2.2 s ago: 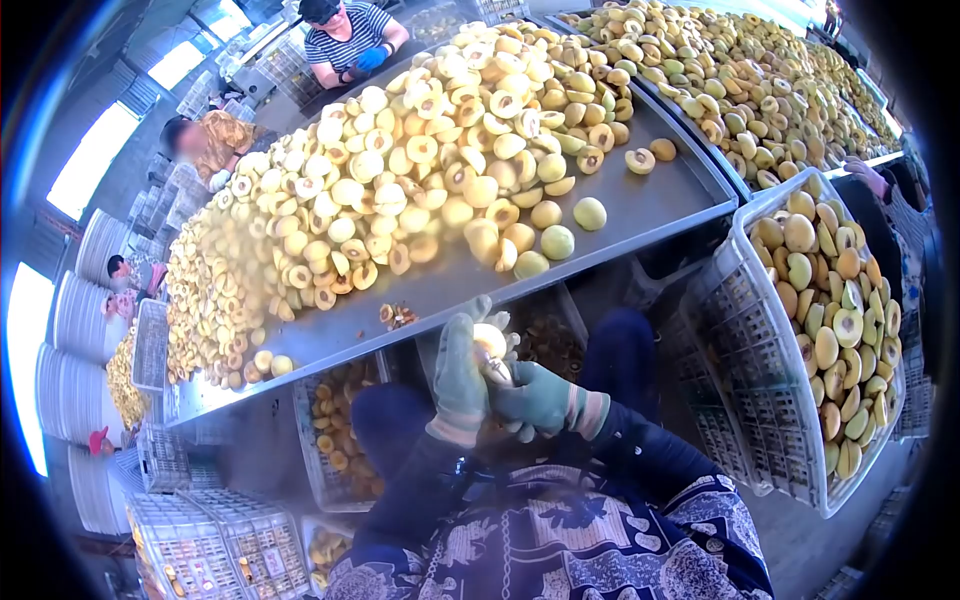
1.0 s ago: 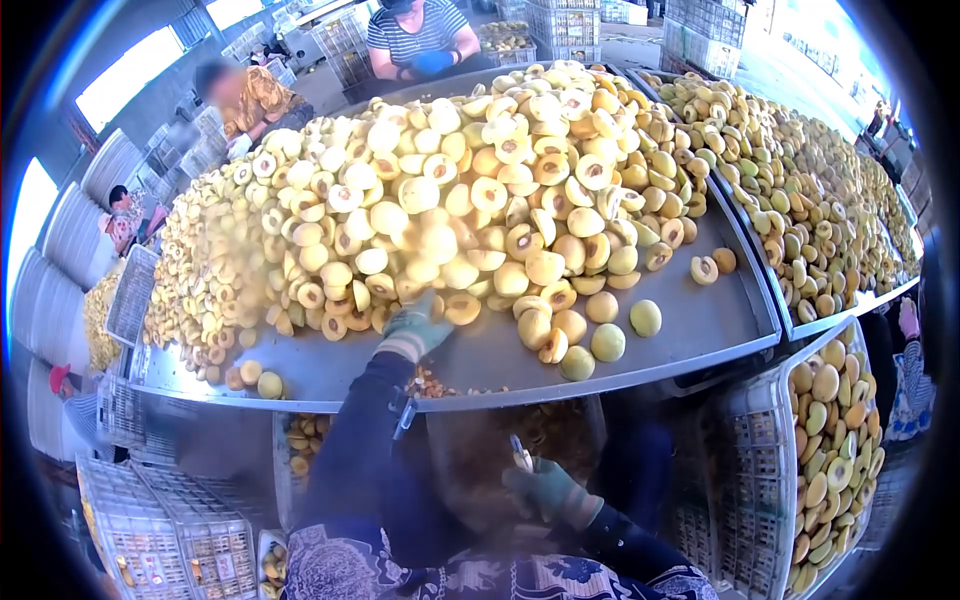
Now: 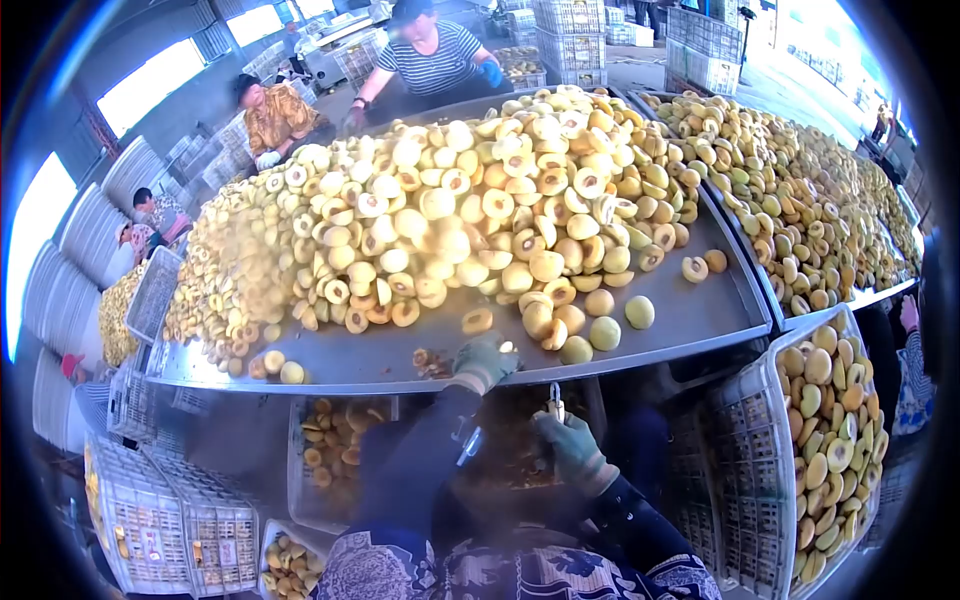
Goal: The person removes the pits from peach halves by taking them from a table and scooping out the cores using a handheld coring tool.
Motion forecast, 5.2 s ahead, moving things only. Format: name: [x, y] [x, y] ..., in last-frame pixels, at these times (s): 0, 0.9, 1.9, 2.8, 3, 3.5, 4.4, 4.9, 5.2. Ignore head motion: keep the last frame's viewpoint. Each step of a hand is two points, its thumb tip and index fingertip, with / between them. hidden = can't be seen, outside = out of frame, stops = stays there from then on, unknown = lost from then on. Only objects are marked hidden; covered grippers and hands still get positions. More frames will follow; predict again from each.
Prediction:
metal coring tool: [557, 406] [527, 449] [523, 463] [525, 431] [532, 430] [564, 385] [529, 449] [520, 453] [521, 457]
yellow peach half: [507, 349] [515, 428] [516, 435] hidden hidden hidden hidden hidden hidden
yellow peach half: [477, 321] [477, 321] [477, 321] [477, 321] [486, 321] [530, 377] [520, 427] [505, 439] [509, 441]
left hand: [520, 355]/[499, 343] [488, 407]/[517, 395] [501, 407]/[524, 409] [424, 339]/[414, 331] [489, 320]/[475, 303] [528, 382]/[534, 372] [503, 415]/[511, 391] [486, 424]/[498, 396] [491, 418]/[509, 402]
right hand: [536, 415]/[534, 421] [515, 472]/[520, 441] [508, 487]/[505, 494] [511, 447]/[507, 456] [519, 445]/[514, 451] [547, 390]/[540, 384] [518, 448]/[510, 445] [498, 472]/[504, 454] [502, 475]/[503, 451]

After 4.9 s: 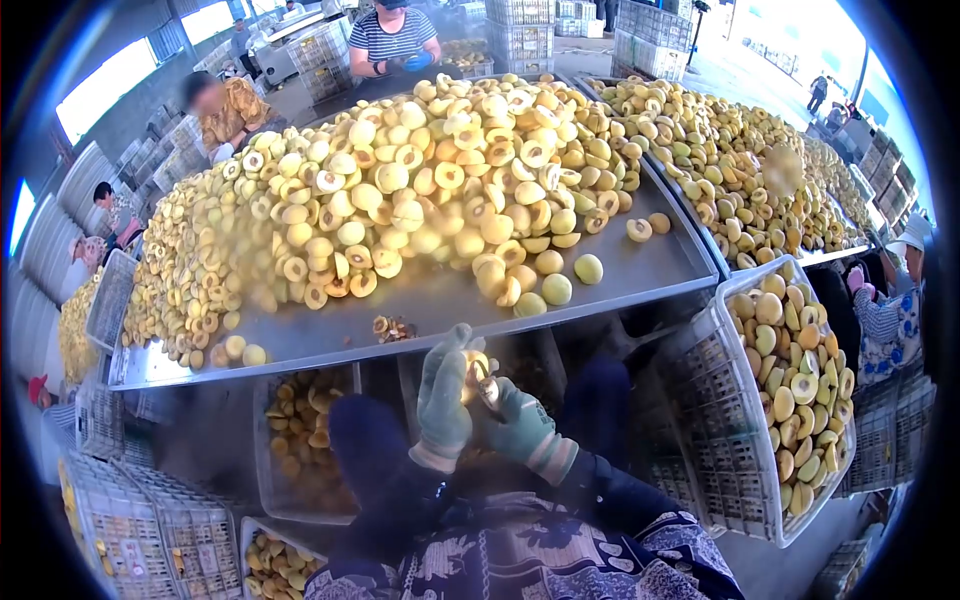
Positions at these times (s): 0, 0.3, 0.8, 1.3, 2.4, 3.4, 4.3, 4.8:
metal coring tool: [489, 391] [489, 398] [491, 398] [492, 402] [542, 402] [499, 381] [516, 336] [505, 367]
yellow peach half: [474, 369] [477, 376] [482, 378] [481, 385] [538, 380] hidden hidden hidden
yellow peach half: [490, 277] [490, 277] [490, 277] [490, 277] [490, 277] [490, 277] [482, 311] [482, 356]
left hand: [454, 359]/[463, 333] [458, 356]/[473, 342] [465, 353]/[479, 349] [469, 357]/[487, 360] [538, 377]/[538, 354] [314, 349]/[313, 348] [481, 278]/[499, 274] [476, 338]/[492, 314]
right hand: [470, 412]/[473, 394] [474, 419]/[472, 394] [485, 414]/[481, 404] [484, 421]/[480, 406] [531, 435]/[534, 442] [484, 393]/[479, 407] [502, 340]/[499, 342] [489, 384]/[487, 372]

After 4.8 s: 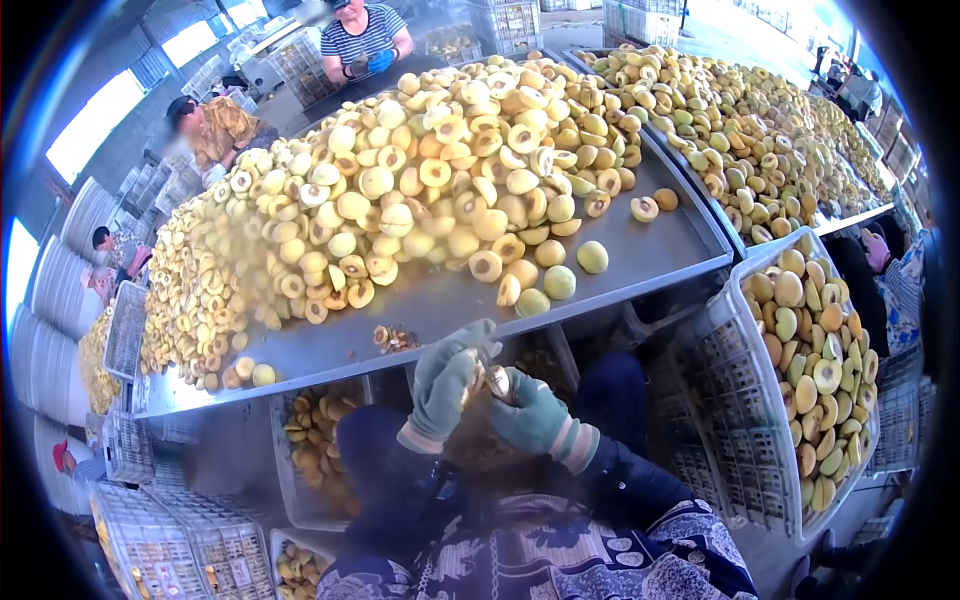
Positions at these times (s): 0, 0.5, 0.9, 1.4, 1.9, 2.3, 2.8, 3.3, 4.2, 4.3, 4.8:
metal coring tool: [498, 382] [505, 402] [510, 408] [504, 407] [492, 407] [488, 391] [523, 373] [515, 361] [505, 395] [502, 395] [495, 399]
yellow peach half: [474, 372] [481, 395] [486, 402] [490, 391] [484, 383] hidden hidden hidden hidden hidden hidden
yellow peach half: [485, 265] [485, 265] [485, 265] [485, 265] [485, 265] [485, 265] [490, 264] [469, 308] [481, 376] stops
left hand: [463, 356]/[480, 327] [468, 366]/[495, 353] [477, 371]/[505, 366] [482, 365]/[498, 349] [476, 364]/[484, 343] [322, 365]/[307, 358] [490, 266]/[494, 244] [471, 304]/[477, 287] [455, 356]/[475, 332] stops
right hand: [481, 401]/[480, 388] [495, 430]/[492, 410] [497, 433]/[492, 416] [491, 427]/[486, 425] [498, 424]/[481, 439] [476, 408]/[473, 420] [508, 391]/[504, 401] [497, 370]/[499, 373] [487, 410]/[487, 391] [485, 410]/[486, 392] [486, 420]/[483, 402]

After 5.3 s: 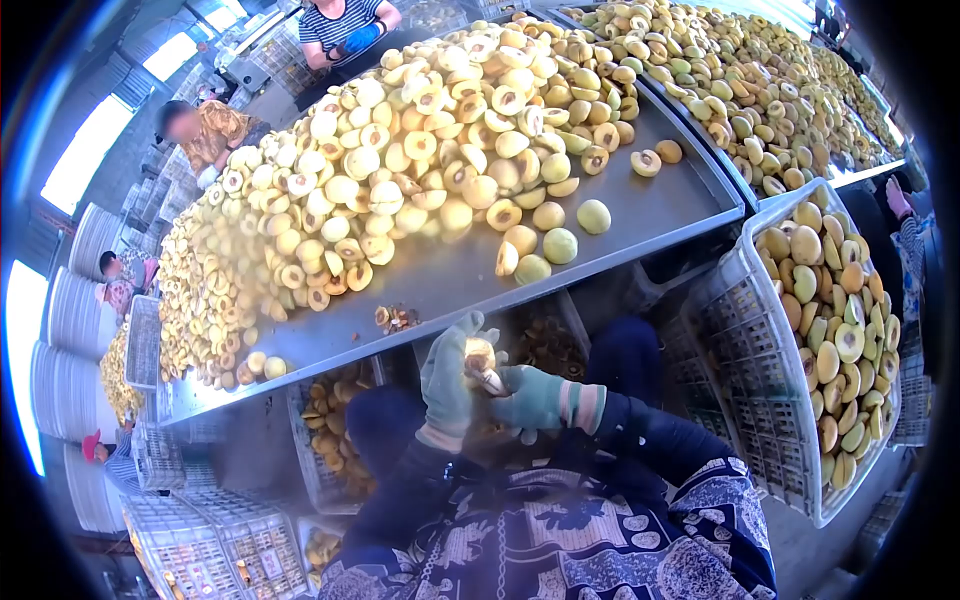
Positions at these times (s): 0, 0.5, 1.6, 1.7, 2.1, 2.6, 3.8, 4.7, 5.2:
metal coring tool: [490, 381] [487, 391] [486, 394] [489, 393] [489, 378] [503, 353] [488, 367] [497, 366] [489, 380]
yellow peach half: [478, 357] [482, 368] [474, 375] [476, 374] [415, 368] hidden hidden hidden hidden
yellow peach half: [507, 258] [507, 258] [507, 258] [507, 258] [507, 258] [507, 258] [465, 351] [463, 354] [473, 361]
left hand: [453, 331]/[475, 319] [461, 341]/[480, 327] [444, 342]/[473, 334] [451, 340]/[476, 334] [401, 337]/[412, 327] [442, 294]/[429, 279] [431, 337]/[453, 310] [443, 344]/[462, 317] [440, 337]/[468, 322]
right hand: [483, 405]/[480, 402] [479, 411]/[475, 430] [484, 419]/[491, 405] [492, 411]/[498, 392] [492, 394]/[502, 386] [491, 378]/[497, 376] [475, 385]/[482, 371] [488, 388]/[489, 371] [475, 396]/[486, 386]

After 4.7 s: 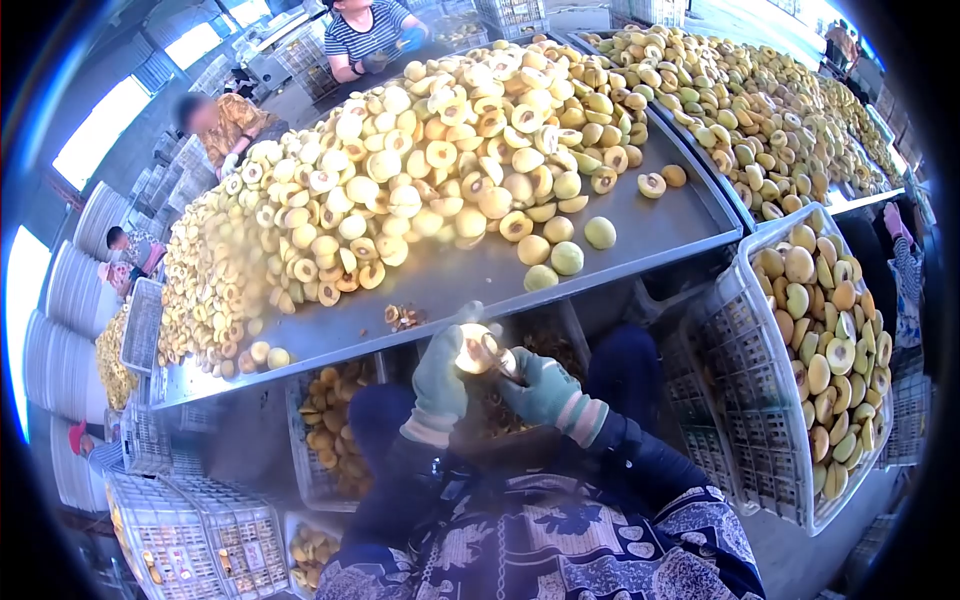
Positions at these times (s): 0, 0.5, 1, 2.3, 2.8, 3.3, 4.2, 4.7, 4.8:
metal coring tool: [506, 361] [496, 375] [489, 380] [540, 358] [553, 343] [518, 355] [504, 368] [499, 372] [498, 374]
greenish peach half: [542, 279] [542, 279] [542, 279] [546, 273] [497, 264] [492, 333] [485, 350] stops
left hand: [458, 335]/[476, 313] [456, 327]/[482, 316] [460, 328]/[480, 316] [560, 277]/[526, 261] [488, 249]/[502, 249] [473, 310]/[496, 296] [461, 331]/[479, 311] [461, 336]/[473, 320] [460, 339]/[467, 325]
right hand: [496, 381]/[497, 366] [483, 389]/[493, 381] [482, 407]/[478, 415] [522, 373]/[522, 383] [534, 354]/[532, 363] [504, 367]/[509, 358] [486, 382]/[485, 369] [485, 381]/[483, 377] [483, 385]/[479, 383]

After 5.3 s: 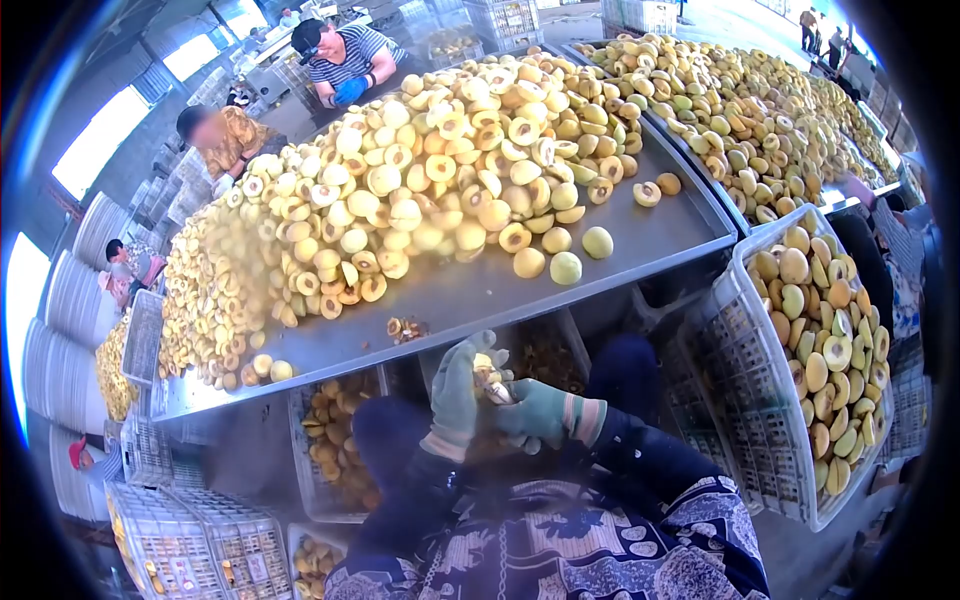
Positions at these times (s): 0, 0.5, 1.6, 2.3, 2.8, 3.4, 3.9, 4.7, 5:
metal coring tool: [498, 390] [491, 392] [540, 354] [539, 328] [514, 358] [499, 376] [517, 372] [546, 325] [537, 322]
yellow peach half: [528, 262] [528, 262] [529, 263] [499, 305] [491, 343] [491, 358] hidden hidden hidden
yellow peach half: hidden hidden hidden hidden hidden hidden hidden [487, 216] [501, 286]
left hand: [466, 348]/[483, 338] [462, 350]/[475, 338] [543, 272]/[528, 244] [492, 279]/[515, 272] [471, 315]/[495, 305] [469, 332]/[490, 320] [335, 349]/[311, 338] [502, 221]/[498, 213] [492, 291]/[505, 257]
right hand: [488, 417]/[492, 423] [486, 420]/[484, 431] [526, 367]/[518, 381] [524, 341]/[527, 340] [497, 371]/[493, 365] [503, 397]/[495, 413] [513, 391]/[499, 406] [532, 335]/[515, 340] [522, 333]/[516, 334]

